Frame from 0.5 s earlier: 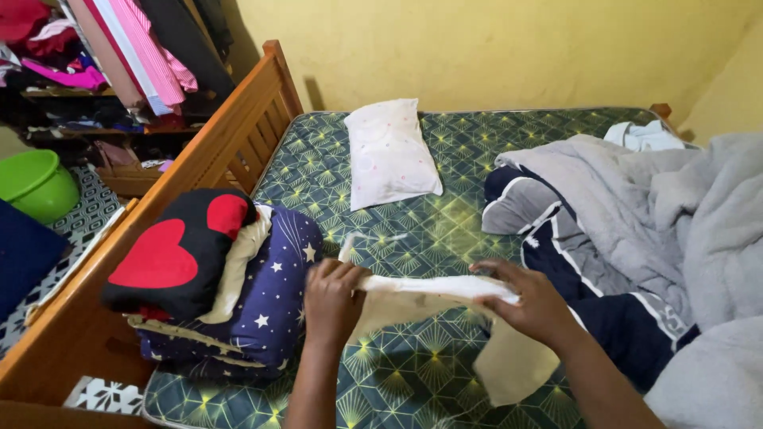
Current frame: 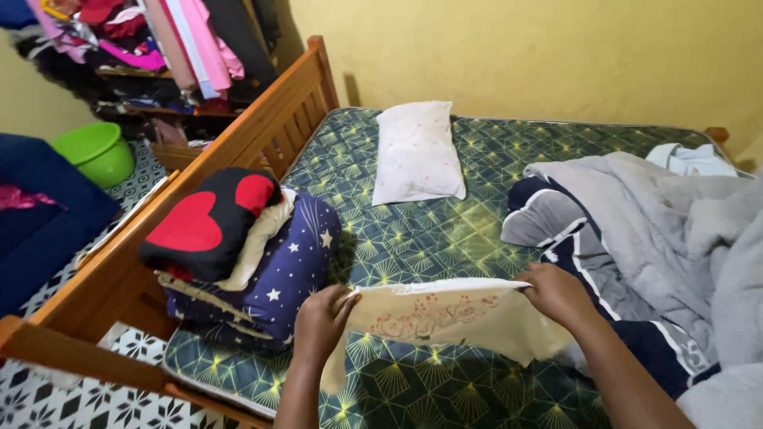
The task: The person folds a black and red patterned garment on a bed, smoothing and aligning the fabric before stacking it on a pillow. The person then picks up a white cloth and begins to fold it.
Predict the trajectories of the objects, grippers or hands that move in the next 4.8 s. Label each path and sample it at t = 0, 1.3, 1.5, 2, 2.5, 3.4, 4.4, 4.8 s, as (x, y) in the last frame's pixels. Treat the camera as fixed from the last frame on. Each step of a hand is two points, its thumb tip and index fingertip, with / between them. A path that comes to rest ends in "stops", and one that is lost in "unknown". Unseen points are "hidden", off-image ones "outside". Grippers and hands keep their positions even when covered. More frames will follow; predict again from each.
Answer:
white cloth with tree print: (435, 316) (450, 330) (435, 335) (459, 362) (444, 377) (435, 387) (420, 354) (406, 324)
left hand: (358, 295)/(350, 291) (284, 337)/(284, 334) (305, 329)/(298, 338) (439, 315)/(433, 319) (450, 343)/(444, 329) (429, 331)/(431, 335) (403, 297)/(406, 286) (325, 263)/(327, 259)
right hand: (526, 289)/(517, 280) (597, 268)/(588, 261) (556, 274)/(548, 271) (448, 316)/(442, 317) (456, 311)/(451, 310) (441, 342)/(447, 330) (445, 358)/(442, 345) (493, 330)/(485, 312)

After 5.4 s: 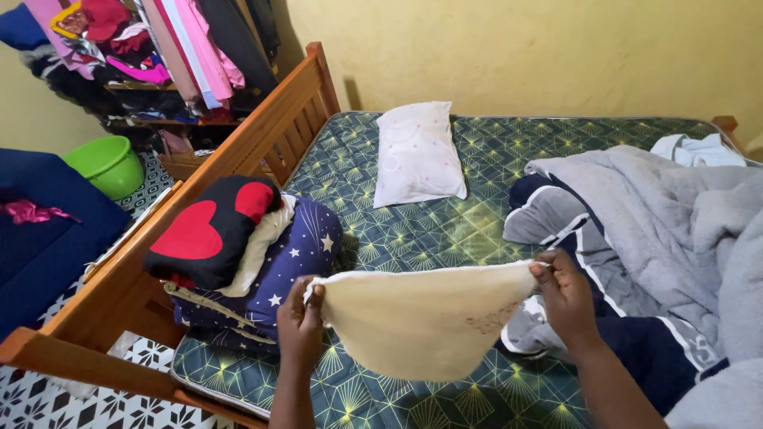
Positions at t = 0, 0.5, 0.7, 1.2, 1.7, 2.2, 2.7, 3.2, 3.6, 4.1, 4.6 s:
white cloth with tree print: (420, 317) (410, 353) (427, 411) (430, 297) (479, 340) (484, 329) (481, 323) (482, 323) (472, 327) (477, 343) (440, 327)
left hand: (322, 289)/(331, 289) (361, 353)/(380, 362) (367, 384)/(375, 390) (366, 354)/(369, 350) (379, 341)/(385, 339) (396, 354)/(397, 359) (399, 349)/(405, 356) (405, 349)/(413, 359) (373, 335)/(377, 340) (455, 341)/(458, 357) (403, 301)/(429, 304)
right hand: (534, 268)/(535, 268) (509, 319)/(477, 346) (484, 363)/(480, 373) (519, 308)/(514, 301) (540, 287)/(528, 286) (506, 292)/(509, 284) (503, 277)/(509, 270) (507, 278)/(510, 270) (518, 276)/(518, 268) (480, 307)/(478, 295) (446, 427)/(446, 419)

